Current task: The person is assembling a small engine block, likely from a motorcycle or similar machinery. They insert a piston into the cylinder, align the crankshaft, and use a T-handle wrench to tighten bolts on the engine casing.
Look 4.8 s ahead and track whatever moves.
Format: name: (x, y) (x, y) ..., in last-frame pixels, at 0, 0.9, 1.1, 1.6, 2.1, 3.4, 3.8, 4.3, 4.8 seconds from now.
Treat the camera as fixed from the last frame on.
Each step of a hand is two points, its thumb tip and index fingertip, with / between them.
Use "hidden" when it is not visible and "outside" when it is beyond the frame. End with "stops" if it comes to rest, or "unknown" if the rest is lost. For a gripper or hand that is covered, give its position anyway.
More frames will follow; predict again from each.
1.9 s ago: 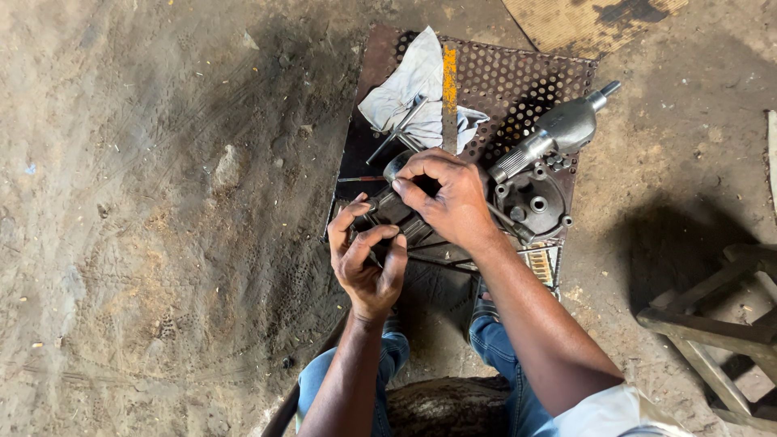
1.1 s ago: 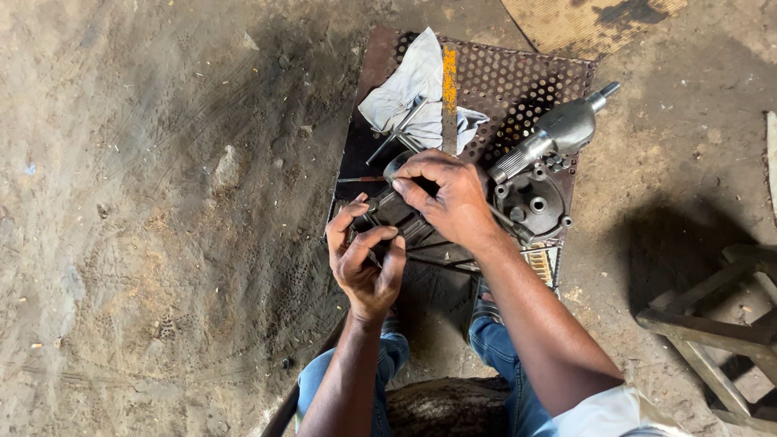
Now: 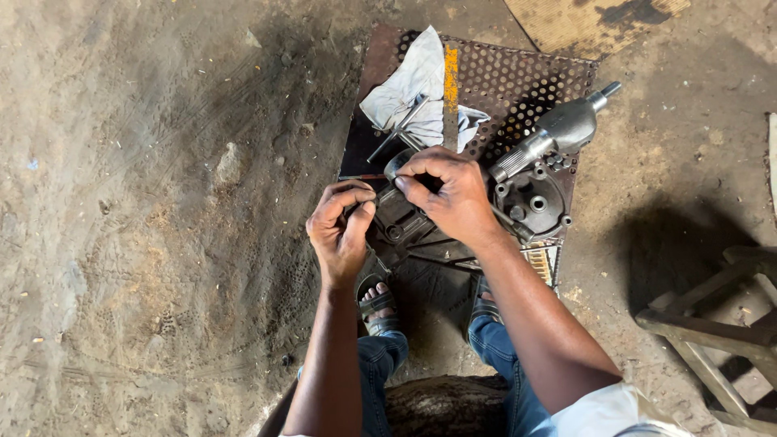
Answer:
right hand: (401, 181)/(402, 171) (406, 181)/(399, 168) (404, 183)/(397, 171) (400, 183)/(400, 172) (415, 189)/(412, 178) (423, 218)/(427, 204) (422, 218)/(427, 206) (419, 184)/(420, 176) (401, 183)/(406, 176)

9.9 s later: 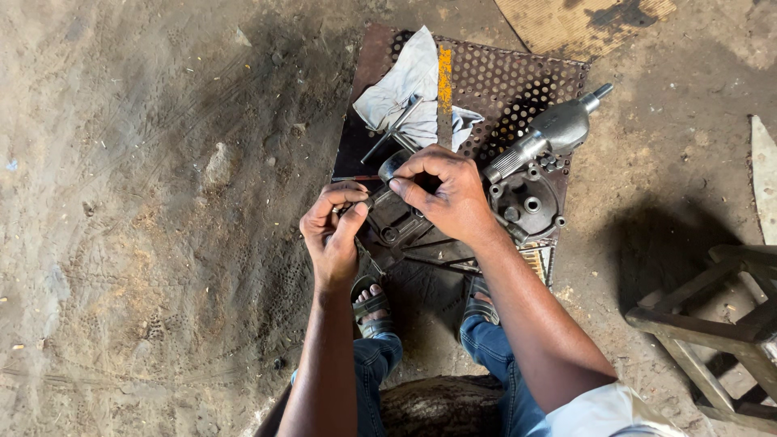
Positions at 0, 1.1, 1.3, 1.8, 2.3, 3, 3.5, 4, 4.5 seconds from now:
left hand: (363, 210)/(362, 198) (364, 209)/(360, 200) (363, 210)/(364, 198) (364, 212)/(361, 201) (364, 210)/(365, 200) (364, 210)/(367, 200) (393, 246)/(386, 224) stops
right hand: (395, 185)/(400, 174) (401, 185)/(393, 175) (397, 185)/(397, 174) (403, 185)/(396, 172) (404, 183)/(396, 172) (400, 181)/(401, 174) (425, 222)/(416, 207) stops

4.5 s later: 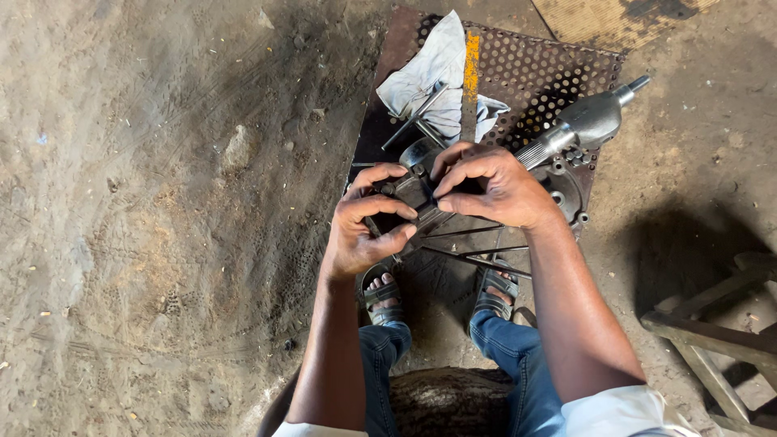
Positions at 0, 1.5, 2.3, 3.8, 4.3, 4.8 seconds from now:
small cover bolt: (418, 170) (418, 170) (418, 170) (418, 170) (425, 188) (427, 177)
small cover bolt: (387, 188) (387, 188) (387, 188) (387, 188) (400, 200) (403, 200)
left hand: (410, 235)/(410, 215) (409, 234)/(410, 215) (410, 231)/(411, 214) (357, 182)/(361, 162) (396, 205)/(393, 196) (388, 201)/(391, 191)
right hand: (442, 211)/(439, 195) (441, 211)/(443, 194) (439, 216)/(437, 200) (524, 118)/(523, 115) (432, 198)/(438, 178) (426, 172)/(430, 167)

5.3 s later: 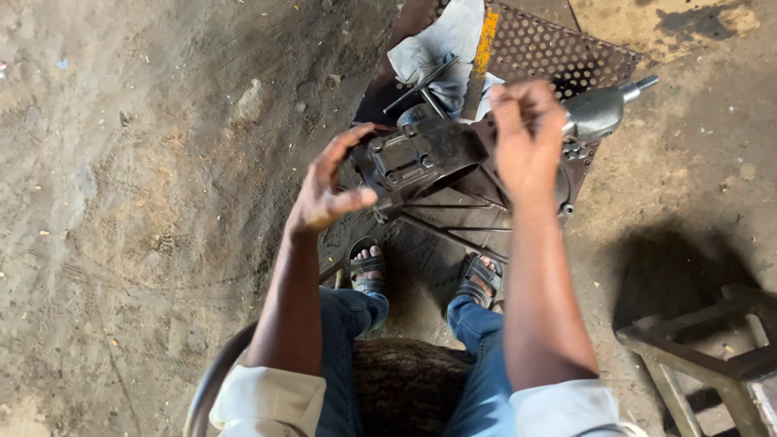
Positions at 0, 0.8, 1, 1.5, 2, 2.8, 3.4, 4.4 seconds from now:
dark metal gearbox housing: (419, 160) (411, 157) (411, 155) (413, 159) (414, 158) (413, 148) (414, 145) (398, 121)
T-handle wrench: (439, 109) (439, 109) (439, 110) (500, 102) (492, 108) (494, 100) stops
left hand: (370, 198)/(365, 130) (383, 229)/(362, 124) (383, 228)/(362, 124) (384, 231)/(364, 130) (389, 230)/(353, 127) (409, 199)/(348, 129) (405, 195)/(355, 120) (388, 120)/(402, 17)
right hand: (490, 100)/(499, 102) (489, 170)/(489, 144) (498, 165)/(490, 144) (493, 122)/(504, 108) (483, 133)/(489, 123) (440, 123)/(449, 104) (453, 115)/(457, 104) (428, 163)/(447, 125)

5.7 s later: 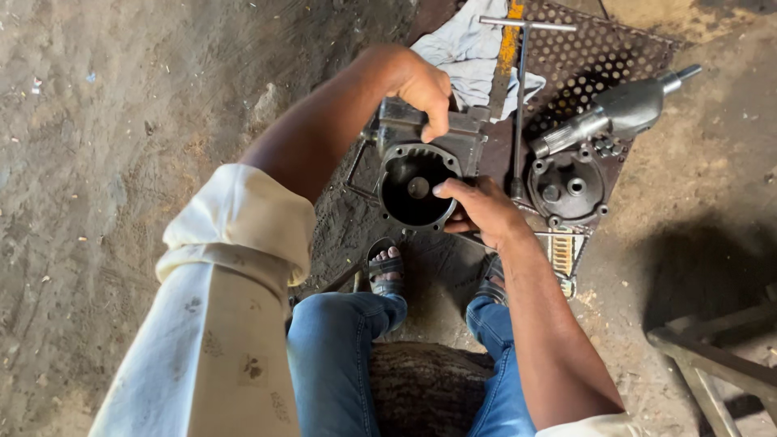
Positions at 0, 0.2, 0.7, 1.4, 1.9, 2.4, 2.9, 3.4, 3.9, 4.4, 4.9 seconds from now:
dark metal gearbox housing: (425, 161) (421, 164) (422, 169) (416, 171) (419, 162) (424, 166) (437, 167) (436, 169) (444, 173) (445, 168) (442, 167)
red-handled tool: hidden hidden hidden (484, 191) (493, 177) (483, 180) (501, 187) hidden hidden hidden hidden
left hand: (417, 140)/(424, 123) (420, 144)/(425, 120) (407, 144)/(409, 132) (404, 146)/(420, 134) (400, 139)/(426, 117) (411, 142)/(426, 132) (372, 117)/(368, 102) (378, 129)/(387, 135) (382, 130)/(390, 134) (380, 119)/(372, 156) (380, 132)/(382, 131)
right hand: (437, 188)/(436, 195) (450, 190)/(464, 202) (489, 160)/(482, 137) (505, 205)/(523, 187) (490, 191)/(509, 186) (480, 174)/(500, 164) (511, 127)/(505, 126) (464, 144)/(473, 118) (468, 141)/(478, 121) stops

